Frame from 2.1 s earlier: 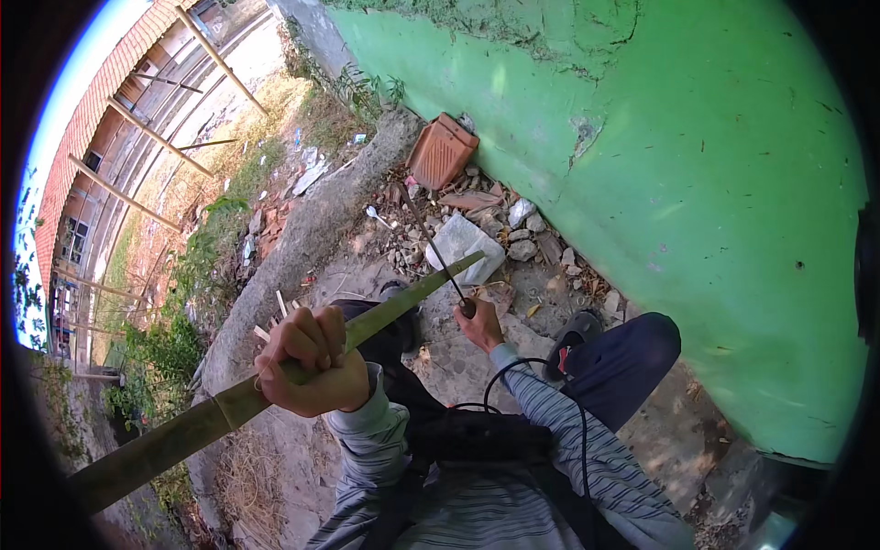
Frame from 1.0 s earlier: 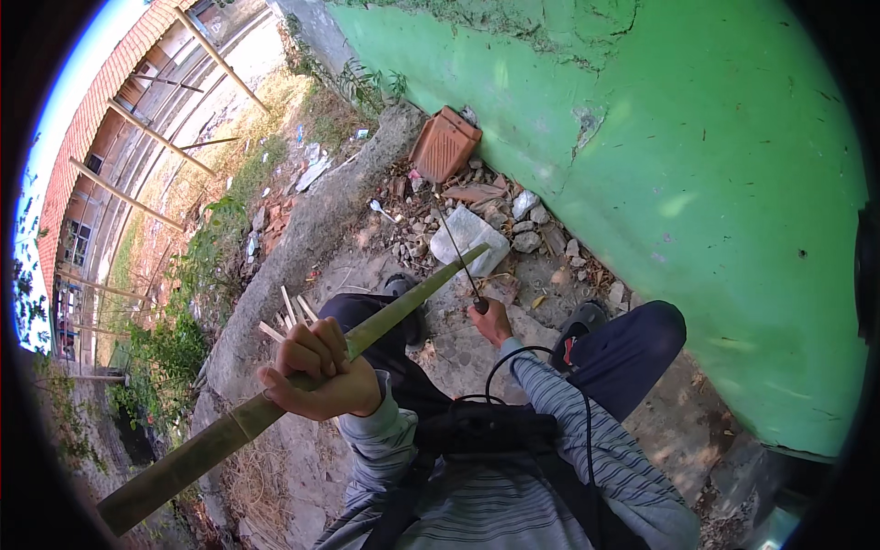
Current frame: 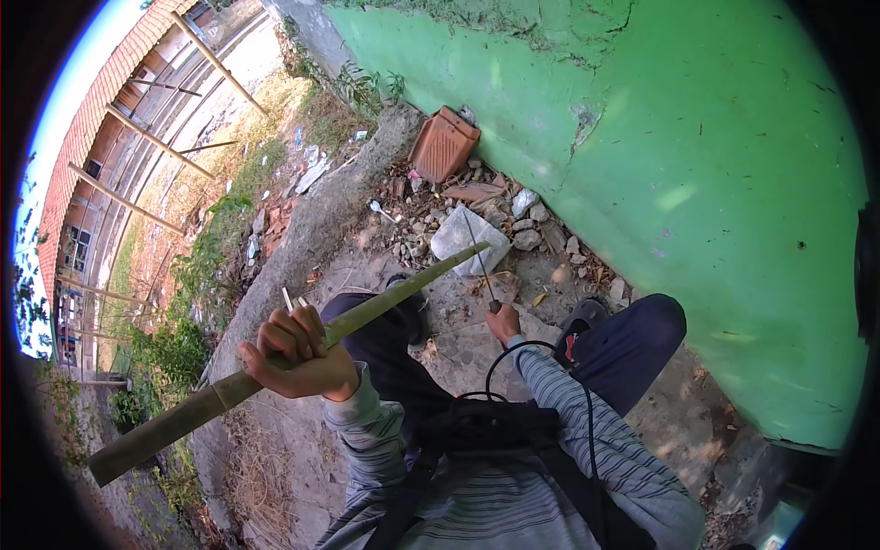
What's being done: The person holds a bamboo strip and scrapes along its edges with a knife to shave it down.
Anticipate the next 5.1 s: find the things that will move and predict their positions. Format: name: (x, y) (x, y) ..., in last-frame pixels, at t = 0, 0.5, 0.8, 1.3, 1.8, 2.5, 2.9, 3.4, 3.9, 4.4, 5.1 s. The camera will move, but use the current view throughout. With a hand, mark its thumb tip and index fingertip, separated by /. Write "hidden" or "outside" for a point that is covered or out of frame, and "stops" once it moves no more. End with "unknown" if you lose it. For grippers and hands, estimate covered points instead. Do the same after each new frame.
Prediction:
long split bamboo strip: (345, 324) (356, 329) (368, 331) (384, 345) (367, 347) (369, 344) (353, 337) (362, 343) (362, 344) (375, 344) (359, 349)
long knife with dark handle: (480, 260) (438, 257) (455, 261) (460, 259) (429, 263) (460, 259) (455, 259) (429, 260) (437, 253) (460, 260) (454, 261)
left hand: (235, 347)/(291, 362) (262, 358)/(303, 373) (271, 379)/(312, 387) (315, 417)/(338, 408) (296, 426)/(319, 410) (297, 419)/(315, 402) (271, 371)/(286, 373) (275, 362)/(304, 384) (282, 363)/(316, 387) (308, 367)/(327, 387) (283, 372)/(313, 385)
right hand: (488, 310)/(494, 312) (462, 306)/(468, 305) (466, 310)/(474, 309) (475, 306)/(482, 309) (459, 309)/(470, 311) (473, 304)/(481, 310) (467, 304)/(475, 312) (462, 309)/(469, 310) (465, 306)/(475, 310) stops

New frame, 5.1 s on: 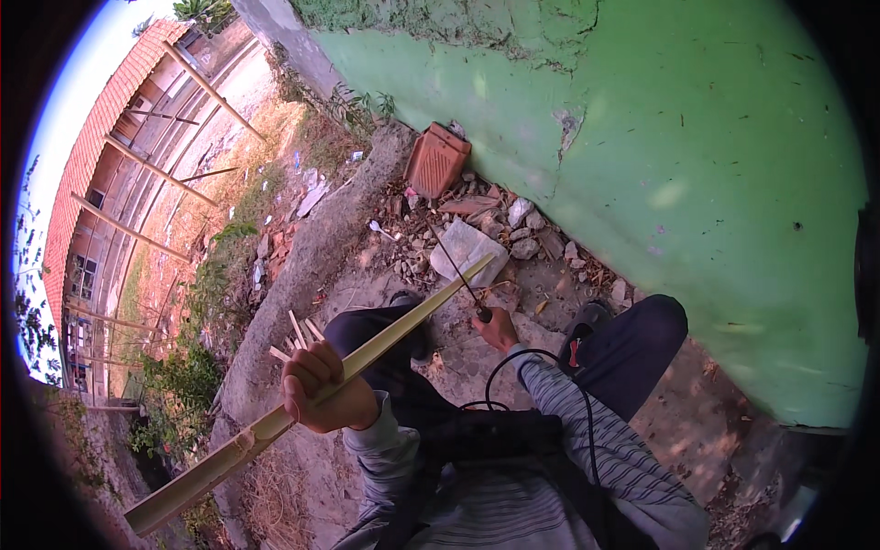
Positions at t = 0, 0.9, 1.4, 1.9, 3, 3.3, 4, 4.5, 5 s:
long split bamboo strip: (359, 359) (364, 361) (369, 359) (382, 356) (376, 353) (370, 353) stops
long knife with dark handle: (458, 271) (440, 269) (448, 274) (459, 269) (439, 267) (462, 265) (461, 263) (458, 268) (457, 269)
left hand: (286, 381)/(316, 393) (300, 393)/(325, 403) (313, 404)/(334, 404) (334, 418)/(340, 407) (329, 414)/(331, 405) (318, 408)/(324, 400) stops

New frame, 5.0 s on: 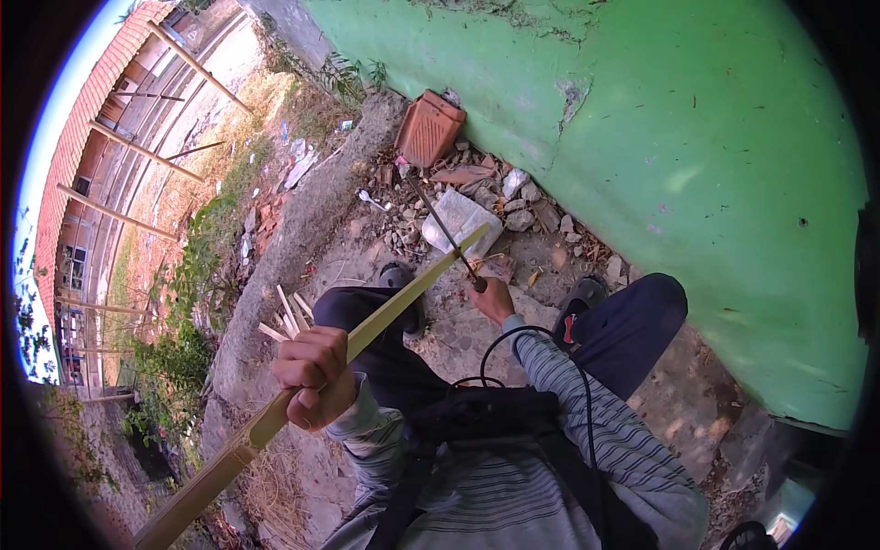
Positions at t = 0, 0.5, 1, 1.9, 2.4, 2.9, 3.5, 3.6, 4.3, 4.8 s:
long split bamboo strip: (363, 334) (363, 335) (365, 332) (361, 337) (354, 335) (354, 341) (346, 335) (346, 335) (319, 245) (344, 325)
long knife with dark handle: (451, 241) (431, 245) (450, 240) (443, 250) (432, 243) (464, 242) (435, 235) (436, 234) (471, 233) (496, 261)
left hand: (310, 397)/(313, 385) (308, 399)/(314, 384) (311, 390)/(313, 379) (307, 389)/(318, 384) (292, 383)/(309, 383) (293, 385)/(312, 384) (262, 362)/(295, 375) (260, 359)/(292, 374) (209, 211)/(261, 215) (205, 321)/(271, 321)
right hand: (471, 289)/(479, 291) (459, 296)/(467, 297) (468, 294)/(476, 299) (461, 293)/(471, 298) (456, 295)/(465, 294) (466, 289)/(472, 299) (454, 292)/(467, 294) (454, 292)/(467, 294) (474, 289)/(484, 295) (487, 302)/(495, 316)

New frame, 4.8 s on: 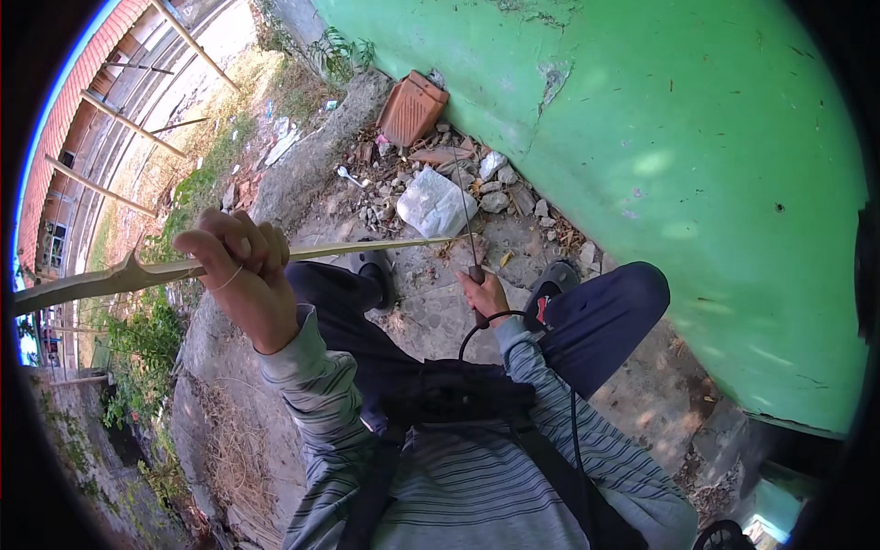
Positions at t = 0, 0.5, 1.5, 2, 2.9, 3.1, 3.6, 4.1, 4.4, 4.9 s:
long split bamboo strip: (311, 253) (330, 304) (309, 338) (292, 357) (339, 315) (337, 316) (348, 324) (347, 332) (352, 332) (360, 336)
long knife with dark handle: (470, 234) (449, 250) (442, 245) (412, 267) (437, 255) (428, 254) (425, 254) (413, 265) (435, 259) (433, 256)
left hand: (175, 235)/(239, 245) (224, 325)/(281, 322) (206, 378)/(255, 379) (199, 408)/(246, 404) (244, 351)/(293, 353) (241, 355)/(289, 358) (259, 370)/(306, 380) (273, 375)/(308, 392) (293, 379)/(310, 393) (333, 408)/(324, 401)
right hand: (459, 273)/(467, 289) (452, 301)/(458, 310) (453, 301)/(467, 304) (444, 312)/(456, 310) (454, 304)/(464, 306) (447, 299)/(458, 302) (444, 299)/(455, 302) (444, 303)/(453, 303) (453, 300)/(463, 300) (452, 300)/(462, 300)

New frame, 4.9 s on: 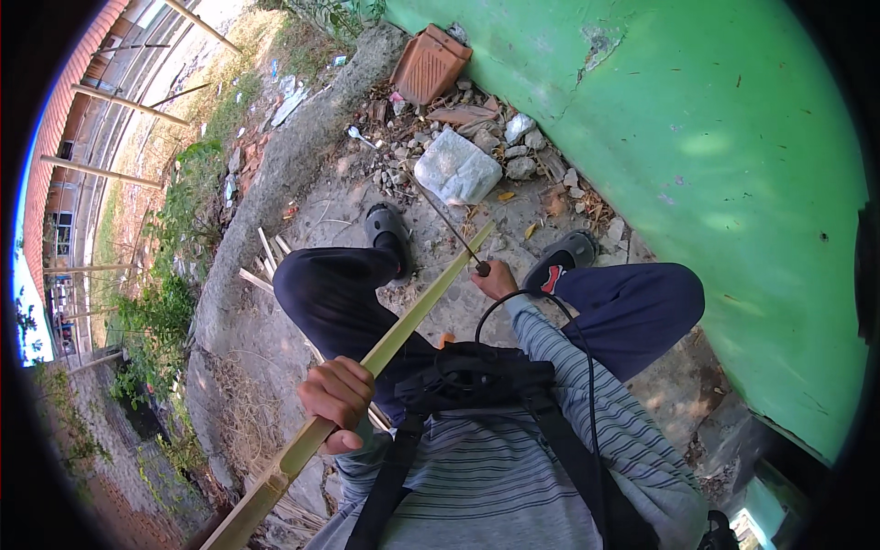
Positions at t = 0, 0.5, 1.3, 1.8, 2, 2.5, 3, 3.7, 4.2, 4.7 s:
long split bamboo strip: (380, 355) (370, 343) (385, 347) (390, 346) (386, 349) (379, 342) (362, 341) (370, 339) (375, 336) (368, 339)
long knife with dark handle: (451, 228) (429, 233) (434, 231) (437, 231) (449, 223) (451, 221) (454, 221) (457, 215) (435, 240) (449, 244)
left hand: (356, 442)/(344, 424) (326, 411)/(320, 396) (356, 440)/(336, 413) (370, 445)/(337, 411) (358, 452)/(325, 411) (346, 449)/(320, 405) (278, 375)/(306, 389) (311, 398)/(327, 400) (299, 393)/(319, 396) (312, 405)/(319, 391)
right hand: (472, 276)/(482, 276) (461, 278)/(473, 277) (467, 283)/(476, 281) (469, 281)/(480, 280) (471, 280)/(481, 281) (473, 274)/(483, 274) (472, 276)/(480, 276) (469, 275)/(477, 276) (457, 294)/(468, 290) (466, 293)/(476, 287)

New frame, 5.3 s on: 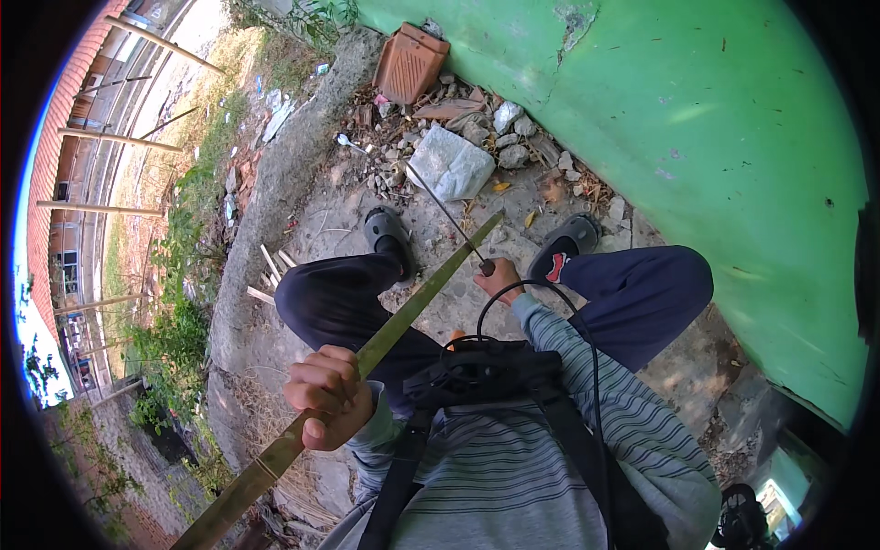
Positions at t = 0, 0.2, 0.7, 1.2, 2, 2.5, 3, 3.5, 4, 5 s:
long split bamboo strip: (373, 351) (369, 355) (379, 353) (373, 347) (372, 356) (376, 353) (352, 342) (347, 344) (354, 342) (357, 344)
long knife with dark handle: (454, 223) (424, 230) (451, 219) (452, 220) (477, 223) (453, 219) (439, 230) (427, 231) (439, 224) (423, 220)
left hand: (309, 429)/(334, 412) (304, 426)/(334, 415) (320, 423)/(343, 415) (313, 423)/(337, 412) (314, 420)/(337, 410) (333, 432)/(338, 412) (299, 380)/(276, 345) (248, 380)/(288, 388) (243, 385)/(297, 387) (257, 396)/(305, 393)

